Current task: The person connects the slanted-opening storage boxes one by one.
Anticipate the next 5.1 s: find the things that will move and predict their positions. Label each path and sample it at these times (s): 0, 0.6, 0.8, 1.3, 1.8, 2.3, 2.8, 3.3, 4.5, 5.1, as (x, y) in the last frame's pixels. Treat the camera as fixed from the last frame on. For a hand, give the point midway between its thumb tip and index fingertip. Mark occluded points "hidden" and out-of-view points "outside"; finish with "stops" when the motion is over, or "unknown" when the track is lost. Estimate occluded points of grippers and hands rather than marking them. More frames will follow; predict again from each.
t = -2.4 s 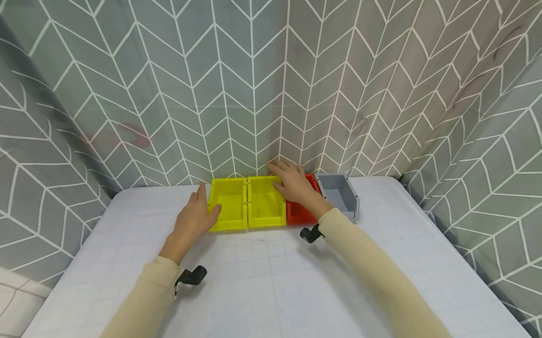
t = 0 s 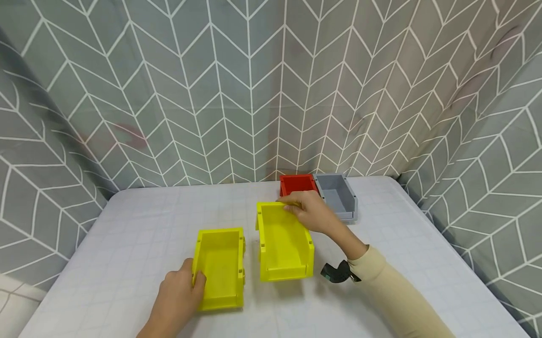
yellow storage bin: (284, 241) (278, 253) (276, 254) (274, 256) stops
left hand: (193, 272) (202, 244) (202, 245) (203, 247) stops
right hand: (280, 207) (272, 216) (270, 217) (268, 220) (267, 220) (267, 220) (267, 221) (267, 221) (242, 250) (241, 252)

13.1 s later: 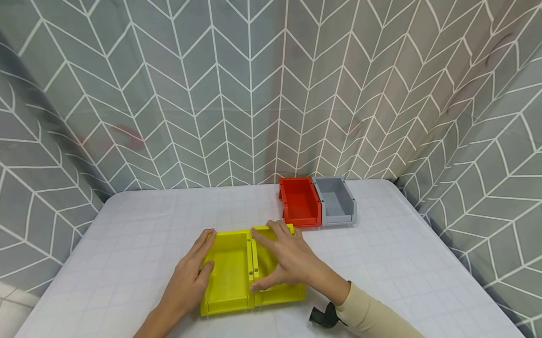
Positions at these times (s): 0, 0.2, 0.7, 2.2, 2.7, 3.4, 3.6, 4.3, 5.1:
yellow storage bin: (228, 272) (228, 272) (228, 272) (216, 275) (211, 274) (210, 269) stops
yellow storage bin: (277, 266) (277, 266) (276, 266) (262, 264) stops
red storage bin: (301, 203) (301, 203) (301, 203) (301, 203) (303, 205) (308, 200) (309, 205) (312, 224) (313, 239)
left hand: (209, 247) (209, 246) (209, 246) (197, 250) (195, 248) stops
right hand: (248, 261) (248, 261) (248, 262) (294, 177) (300, 184) (304, 174) (305, 177) (306, 191) (305, 206)

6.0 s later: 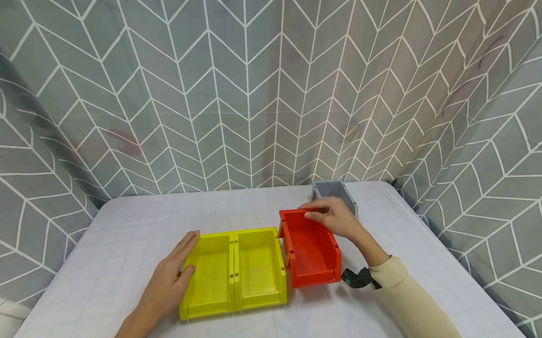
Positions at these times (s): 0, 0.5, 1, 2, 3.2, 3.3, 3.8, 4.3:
right hand: (302, 214) (302, 215) (302, 216) (299, 219) (275, 241) (275, 241) (275, 242) (273, 246)

